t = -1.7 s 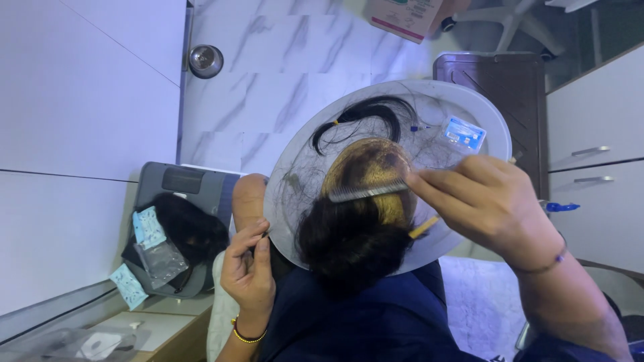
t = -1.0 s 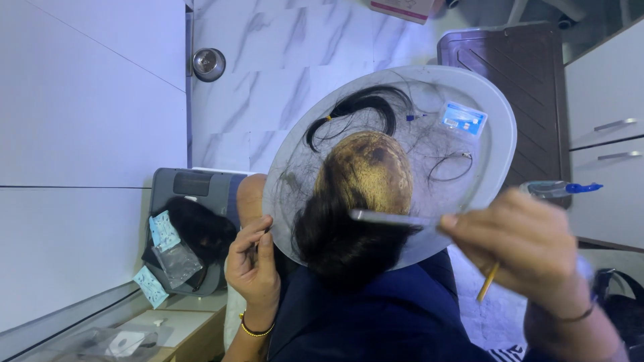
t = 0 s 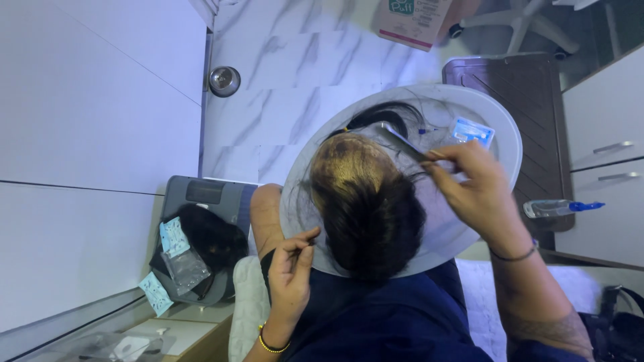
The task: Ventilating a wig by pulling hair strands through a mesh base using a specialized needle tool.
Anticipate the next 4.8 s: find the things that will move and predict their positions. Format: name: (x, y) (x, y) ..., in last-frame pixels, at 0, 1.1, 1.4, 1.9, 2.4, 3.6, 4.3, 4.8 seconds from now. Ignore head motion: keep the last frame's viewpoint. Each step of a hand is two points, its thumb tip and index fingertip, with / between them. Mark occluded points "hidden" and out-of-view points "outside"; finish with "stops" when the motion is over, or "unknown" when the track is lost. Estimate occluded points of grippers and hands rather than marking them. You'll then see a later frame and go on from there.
metal comb: (404, 146) (408, 232) (519, 278) (417, 159) (360, 194) stops
ventilating needle with yellow handle: hidden (474, 246) hidden hidden hidden (425, 164) stops
wig block with partly ventilated black wig: (364, 204) (364, 204) (364, 204) (364, 204) (364, 204) (337, 208) (349, 210) (347, 212)
left hand: (307, 247)/(309, 246) (273, 232)/(273, 230) (273, 229)/(270, 228) (397, 270)/(396, 267) (393, 286)/(390, 281) (316, 230)/(313, 228) (332, 223)/(324, 227) (329, 217)/(320, 234)
right hand: (428, 167)/(430, 162) (471, 238)/(449, 225) (542, 266)/(520, 263) (435, 184)/(430, 170) (415, 284)/(411, 263) (372, 213)/(368, 209) (376, 207)/(382, 206) (381, 204)/(387, 205)

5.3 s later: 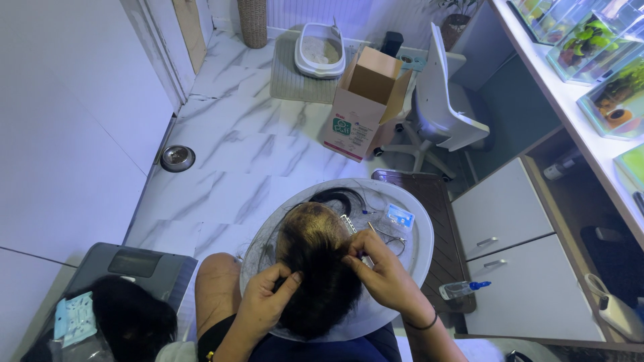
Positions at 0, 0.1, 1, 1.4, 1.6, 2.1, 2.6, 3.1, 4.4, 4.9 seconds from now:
left hand: (298, 276)/(290, 290) (297, 277)/(289, 291) (303, 281)/(293, 295) (302, 284)/(303, 294) (304, 281)/(300, 294) (302, 283)/(298, 296) (300, 283)/(296, 295) (299, 287)/(287, 278) (298, 284)/(295, 279) (300, 283)/(297, 278)
right hand: (348, 257)/(352, 259) (348, 256)/(350, 256) (343, 255)/(351, 261) (339, 268)/(344, 262) (339, 268)/(346, 264) (338, 270)/(347, 266) (340, 270)/(349, 266) (346, 263)/(343, 257) (369, 266)/(365, 259) (386, 280)/(384, 276)

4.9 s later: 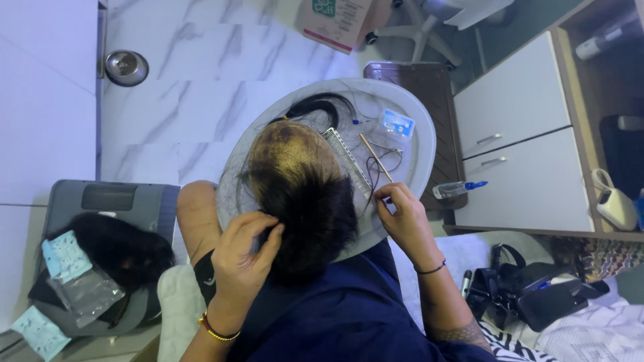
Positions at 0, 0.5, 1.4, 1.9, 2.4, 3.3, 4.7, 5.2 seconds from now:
metal comb: (348, 163) (348, 163) (348, 163) (348, 163) (348, 163) (348, 163) (352, 158) (382, 242)
wig block with partly ventilated black wig: (300, 199) (294, 199) (294, 199) (294, 199) (294, 199) (294, 199) (293, 209) (291, 219)
left hand: (278, 225)/(274, 221) (273, 225)/(267, 228) (238, 212)/(236, 209) (301, 275)/(299, 274) (361, 289)/(374, 248) (302, 309)/(310, 218) (305, 265)/(298, 257) (280, 285)/(289, 208)
right hand: (379, 201)/(377, 198) (362, 204)/(362, 204) (330, 231)/(332, 229) (343, 270)/(353, 252) (388, 234)/(393, 234) (351, 172)/(357, 158) (348, 178)/(332, 151) (363, 260)/(378, 254)

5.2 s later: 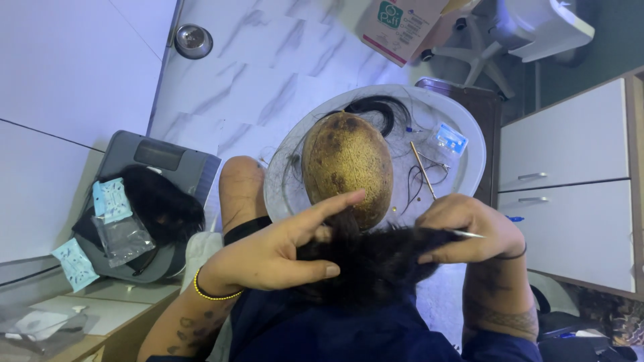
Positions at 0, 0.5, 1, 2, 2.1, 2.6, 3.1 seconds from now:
metal comb: (458, 233) (403, 136) (365, 193) (362, 186) (345, 179) (362, 196) (375, 188)
wig block with partly ventilated black wig: (352, 201) (349, 185) (345, 181) (349, 179) (347, 179) (341, 178) (348, 179)
left hand: (336, 258)/(359, 189) (348, 204)/(300, 132) (359, 221)/(323, 130) (369, 200)/(341, 131) (369, 204)/(341, 131) (347, 227)/(336, 126) (370, 202)/(332, 128)
right hand: (417, 254)/(430, 252) (428, 145)/(417, 124) (429, 181)/(387, 183) (413, 168)/(395, 180) (401, 159)/(372, 173) (426, 182)/(380, 188) (420, 177)/(411, 188)

